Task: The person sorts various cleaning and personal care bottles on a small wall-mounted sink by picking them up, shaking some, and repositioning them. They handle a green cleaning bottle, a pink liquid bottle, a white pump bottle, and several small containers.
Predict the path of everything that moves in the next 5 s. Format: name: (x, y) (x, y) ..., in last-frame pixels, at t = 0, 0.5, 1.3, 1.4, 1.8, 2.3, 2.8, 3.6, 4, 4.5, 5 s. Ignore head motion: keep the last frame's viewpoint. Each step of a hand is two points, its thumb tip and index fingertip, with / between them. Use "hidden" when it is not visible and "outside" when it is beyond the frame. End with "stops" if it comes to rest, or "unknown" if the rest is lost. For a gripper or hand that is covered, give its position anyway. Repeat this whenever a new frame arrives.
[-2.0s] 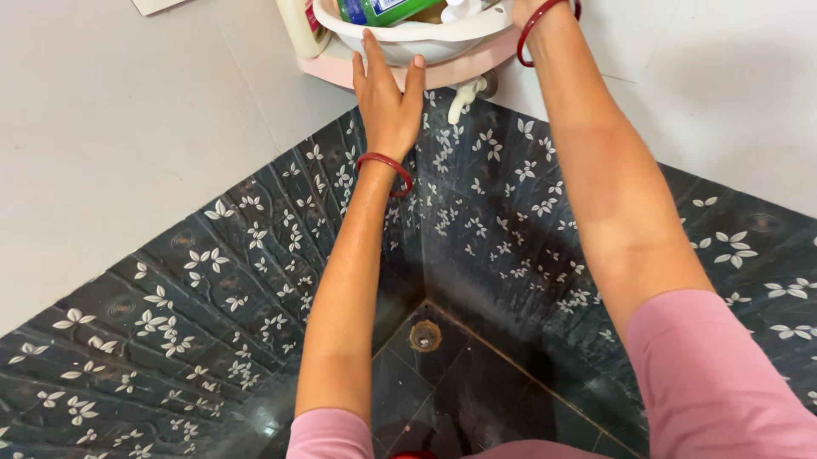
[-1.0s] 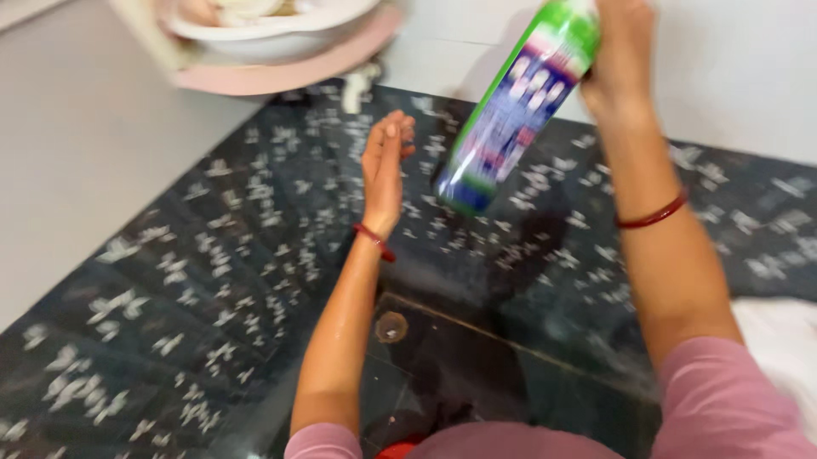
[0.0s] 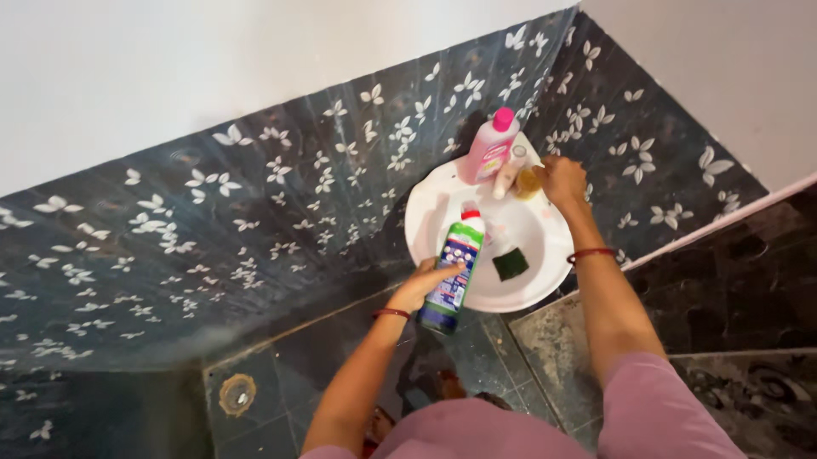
green toilet cleaner bottle: (453, 270) (478, 279) (488, 272) (489, 272) (495, 274) (498, 261) (515, 248) (512, 249) (480, 261) (483, 271) (478, 270)
dark green scrub pad: (511, 264) (511, 264) (511, 264) (511, 264) (511, 264) (511, 264) (511, 264) (511, 264) (511, 264) (511, 264) (525, 275)
clear plastic bottle cap: (470, 205) (494, 221) (508, 216) (508, 216) (514, 216) (487, 193) (480, 183) (484, 184) (451, 199) (460, 211) (455, 212)
left hand: (463, 267)/(463, 268) (488, 276)/(488, 277) (498, 268)/(495, 268) (498, 267)/(495, 269) (504, 269)/(502, 270) (500, 253)/(508, 253) (512, 243)/(520, 230) (512, 249)/(516, 234) (470, 249)/(481, 246) (466, 253)/(482, 255) (456, 247)/(480, 252)
right hand: (534, 169)/(540, 163) (531, 175)/(538, 157) (538, 189)/(535, 175) (539, 188)/(532, 172) (539, 188)/(530, 168) (545, 188)/(531, 170) (545, 188)/(534, 170) (545, 190)/(538, 172) (523, 238)/(518, 233) (522, 221)/(516, 214) (520, 274)/(525, 270)

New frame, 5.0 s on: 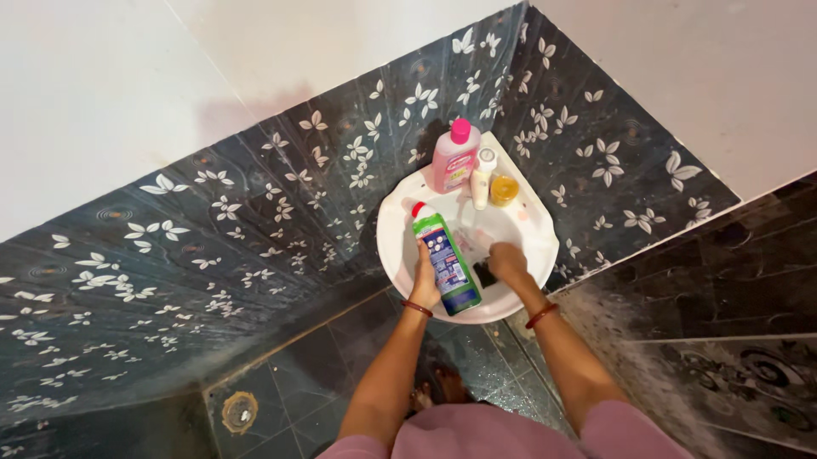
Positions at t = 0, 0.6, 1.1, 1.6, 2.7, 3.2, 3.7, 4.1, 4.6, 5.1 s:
green toilet cleaner bottle: (444, 260) (445, 261) (440, 233) (445, 240) (405, 249) (399, 254) (392, 257) (383, 264) (385, 271) (424, 272)
dark green scrub pad: (485, 273) (465, 241) (442, 258) hidden (470, 220) (459, 217) (471, 232) (433, 230) (386, 228) (386, 226)
clear plastic bottle cap: (414, 204) (414, 202) (421, 184) (427, 181) (352, 200) (342, 206) (333, 210) (323, 218) (328, 223) (382, 214)
left hand: (419, 240)/(444, 241) (419, 244)/(439, 243) (404, 237)/(437, 228) (428, 223)/(446, 223) (373, 235)/(391, 228) (364, 240)/(383, 233) (355, 244)/(377, 238) (347, 252)/(369, 245) (352, 255)/(372, 252) (398, 249)/(415, 247)
right hand: (487, 255)/(492, 250) (468, 248)/(473, 231) (437, 285)/(427, 252) (441, 264)/(468, 230) (468, 214)/(468, 208) (468, 207)/(465, 209) (466, 209)/(469, 206) (462, 204)/(464, 222) (399, 203)/(411, 194) (492, 205)/(485, 196)

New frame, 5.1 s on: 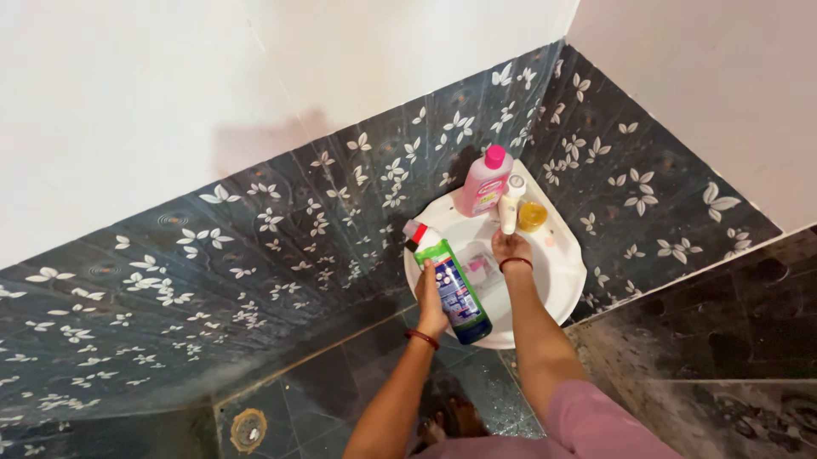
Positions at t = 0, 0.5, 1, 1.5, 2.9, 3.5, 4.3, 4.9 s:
green toilet cleaner bottle: (451, 286) (466, 277) (463, 248) (458, 244) (492, 241) (485, 235) (494, 253) (502, 256)
clear plastic bottle cap: (411, 228) (432, 219) (438, 191) (424, 191) (509, 193) hidden hidden hidden
left hand: (426, 262)/(442, 262) (444, 251)/(457, 254) (444, 229)/(455, 225) (432, 228)/(443, 223) (488, 281)/(499, 249) (492, 259)/(476, 222) (498, 276)/(489, 234) (513, 278)/(493, 234)
right hand: (514, 224)/(507, 216) (488, 219)/(475, 214) (500, 224)/(495, 232) (513, 226)/(507, 218) (521, 209)/(502, 187) (506, 193)/(529, 193) (538, 184)/(553, 200) (543, 178)/(557, 194)

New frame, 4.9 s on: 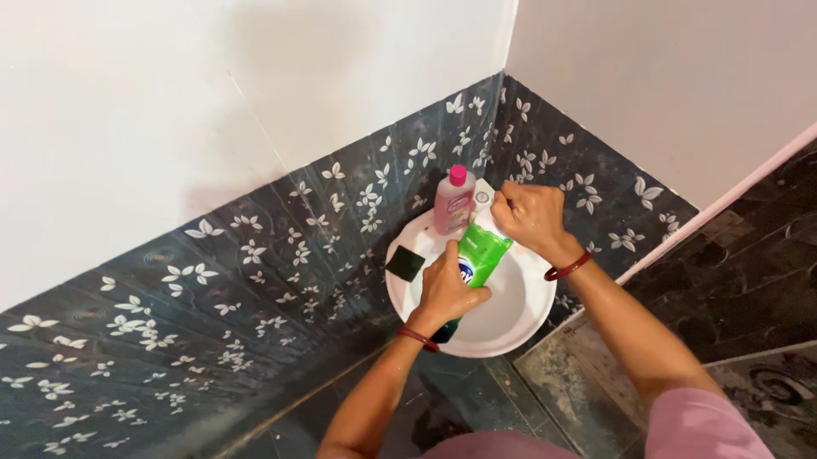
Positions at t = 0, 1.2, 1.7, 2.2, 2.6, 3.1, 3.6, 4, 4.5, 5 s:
green toilet cleaner bottle: (470, 268) (469, 266) (472, 285) (466, 291) (469, 267) (483, 304) (476, 260) (471, 289) (436, 290) (440, 310)
clear plastic bottle cap: hidden hidden hidden (522, 222) (519, 224) (515, 227) (495, 226) (484, 226) (474, 226) (463, 252)
left hand: (484, 289)/(460, 249) (483, 284)/(460, 238) (474, 314)/(501, 259) (456, 315)/(489, 287) (487, 281)/(461, 236) (491, 327)/(503, 259) (496, 273)/(462, 229) (488, 305)/(493, 234) (463, 285)/(458, 268) (465, 290)/(457, 290)
right hand: (496, 192)/(510, 205) (509, 179)/(514, 193) (514, 220)/(520, 210) (493, 239)/(498, 241) (486, 193)/(489, 203) (481, 235)/(499, 235) (504, 178)/(520, 197) (512, 195)/(527, 207) (499, 230)/(491, 239) (481, 245)/(470, 243)

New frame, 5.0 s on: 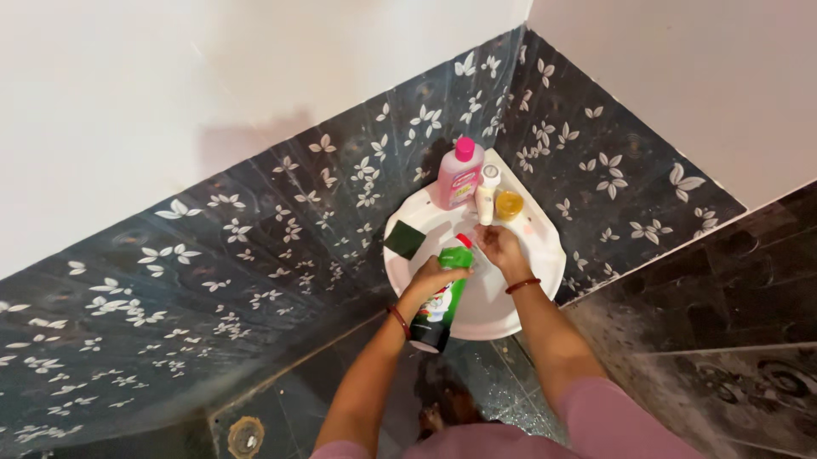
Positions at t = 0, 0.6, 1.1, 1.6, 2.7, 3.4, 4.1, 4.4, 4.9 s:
green toilet cleaner bottle: (442, 293) (467, 274) (470, 282) (427, 254) (453, 220) (447, 254) (461, 249) (468, 265) (458, 259)
clear plastic bottle cap: (468, 233) (479, 220) (449, 220) (400, 203) (433, 155) (421, 196) (435, 195) (432, 202) (421, 203)
left hand: (468, 274)/(460, 273) (466, 242)/(472, 254) (448, 242)/(465, 246) (415, 236)/(410, 229) (425, 186)/(443, 181) (429, 188)/(423, 184) (443, 179)/(441, 189) (437, 172)/(442, 181) (399, 163)/(412, 190)
right hand: (489, 223)/(478, 220) (465, 281)/(482, 262) (492, 265)/(483, 260) (484, 221)/(477, 213) (452, 271)/(466, 230) (450, 302)/(462, 263) (465, 299)/(488, 251) (489, 319)/(467, 270) (472, 310)/(480, 258)

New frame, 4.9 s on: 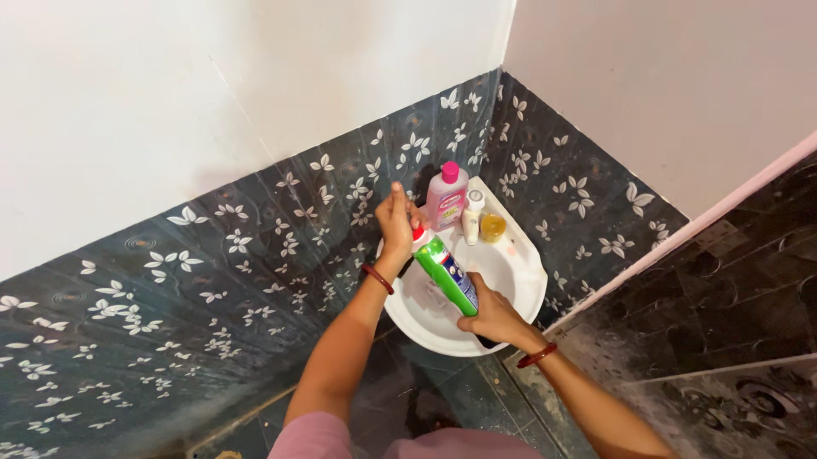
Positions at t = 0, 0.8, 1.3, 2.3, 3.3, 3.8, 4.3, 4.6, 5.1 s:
green toilet cleaner bottle: (448, 274) (470, 269) (479, 274) (530, 303) (525, 301) (526, 306) (513, 312) (495, 308) (487, 298)
clear plastic bottle cap: (414, 222) (425, 227) (435, 224) hidden hidden hidden hidden hidden hidden
left hand: (394, 185)/(406, 211) (438, 217)/(426, 231) (441, 227)/(437, 214) (475, 249)/(480, 246) (483, 260)/(481, 251) (479, 248)/(478, 255) (481, 258)/(471, 261) (475, 255)/(475, 257) (471, 245)/(475, 246)
right hand: (462, 323)/(469, 274) (478, 311)/(499, 268) (483, 316)/(505, 277) (515, 343)/(547, 314) (515, 344)/(543, 311) (516, 352)/(543, 315) (501, 353)/(526, 332) (489, 339)/(505, 331) (483, 335)/(512, 312)

